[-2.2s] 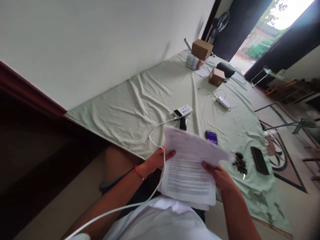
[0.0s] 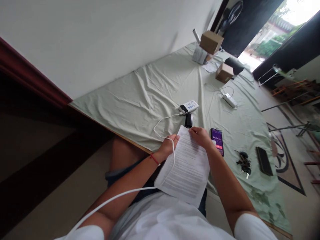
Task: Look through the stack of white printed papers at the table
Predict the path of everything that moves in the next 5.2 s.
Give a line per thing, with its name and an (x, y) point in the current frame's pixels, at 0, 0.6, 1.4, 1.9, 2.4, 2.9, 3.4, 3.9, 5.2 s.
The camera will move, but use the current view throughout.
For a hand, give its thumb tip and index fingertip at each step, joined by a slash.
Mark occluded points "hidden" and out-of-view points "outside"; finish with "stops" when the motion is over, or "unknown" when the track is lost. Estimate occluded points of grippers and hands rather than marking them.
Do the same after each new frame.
stack of white printed papers: (186, 167) (189, 165) (188, 166) (188, 164) (187, 166) (187, 164) (189, 140) (192, 136) (193, 141)
left hand: (180, 135)/(179, 143) (178, 136)/(178, 142) (179, 136)/(178, 141) (177, 136)/(178, 141) (178, 137)/(178, 143) (173, 141)/(173, 146) (173, 124)/(172, 128) (181, 133)/(180, 131) (184, 140)/(183, 139)
right hand: (190, 130)/(188, 134) (190, 129)/(189, 131) (193, 127)/(188, 123) (192, 131)/(187, 125) (193, 129)/(188, 123) (219, 154)/(221, 147) (206, 149)/(203, 152) (208, 147)/(204, 149) (210, 148)/(211, 149)

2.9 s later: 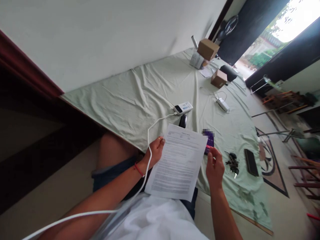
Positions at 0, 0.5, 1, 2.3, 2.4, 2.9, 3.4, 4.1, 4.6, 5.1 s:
stack of white printed papers: (178, 162) (181, 139) (185, 135) (185, 140) (186, 140) (186, 138) (186, 141) (184, 135) (186, 139) (187, 139)
left hand: (166, 139)/(165, 144) (166, 122)/(166, 126) (174, 132)/(174, 130) (176, 138)/(176, 138) (176, 139)/(176, 137) (176, 138)/(175, 137) (176, 140)/(173, 141) (176, 137)/(175, 136) stops
right hand: (209, 153)/(211, 147) (197, 148)/(195, 152) (199, 147)/(196, 149) (201, 148)/(202, 149) (202, 147)/(201, 149) (203, 149)/(203, 150) (204, 147)/(206, 147) (195, 154)/(195, 154) (203, 149)/(204, 148) (204, 150)/(201, 151)

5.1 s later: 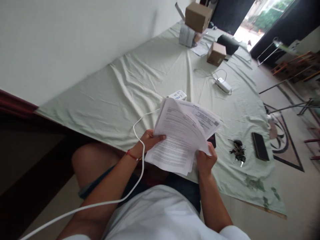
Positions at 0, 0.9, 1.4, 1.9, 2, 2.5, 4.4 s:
stack of white printed papers: (181, 135) (175, 133) (176, 134) (179, 137) (180, 136) (180, 136) (179, 139)
right hand: (201, 145)/(198, 145) (182, 158)/(181, 159) (186, 157)/(184, 155) (198, 142)/(202, 142) (200, 142)/(205, 142) (199, 142)/(202, 145) (199, 142)/(202, 144)

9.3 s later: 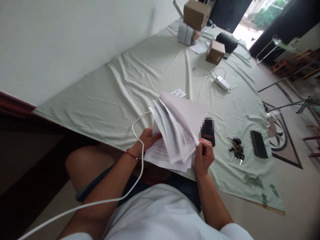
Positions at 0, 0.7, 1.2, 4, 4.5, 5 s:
stack of white printed papers: (176, 132) (179, 137) (181, 145) (177, 159) stops
right hand: (198, 145)/(198, 143) (203, 145)/(203, 135) (202, 141)/(196, 140) (201, 133)/(198, 126) (183, 128)/(172, 117) (179, 127)/(171, 119)

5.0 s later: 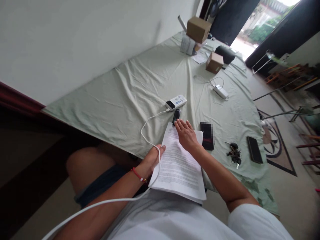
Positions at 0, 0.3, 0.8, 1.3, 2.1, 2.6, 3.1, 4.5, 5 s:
stack of white printed papers: (180, 162) (180, 167) (175, 178) (177, 170) (178, 160) (177, 164) (181, 164) (186, 160) (181, 164)
left hand: (171, 145)/(168, 148) (171, 148)/(167, 153) (163, 161)/(166, 165) (162, 157)/(166, 156) (161, 173)/(164, 173) (159, 175)/(162, 176) (157, 175)/(159, 177) unknown
right hand: (180, 131)/(173, 122) (182, 127)/(178, 120) (203, 153)/(202, 149) (197, 160)/(193, 157) (192, 155)/(193, 151) (199, 157)/(199, 153) (204, 157)/(204, 159) (209, 160)/(209, 154) (202, 156)/(201, 152)

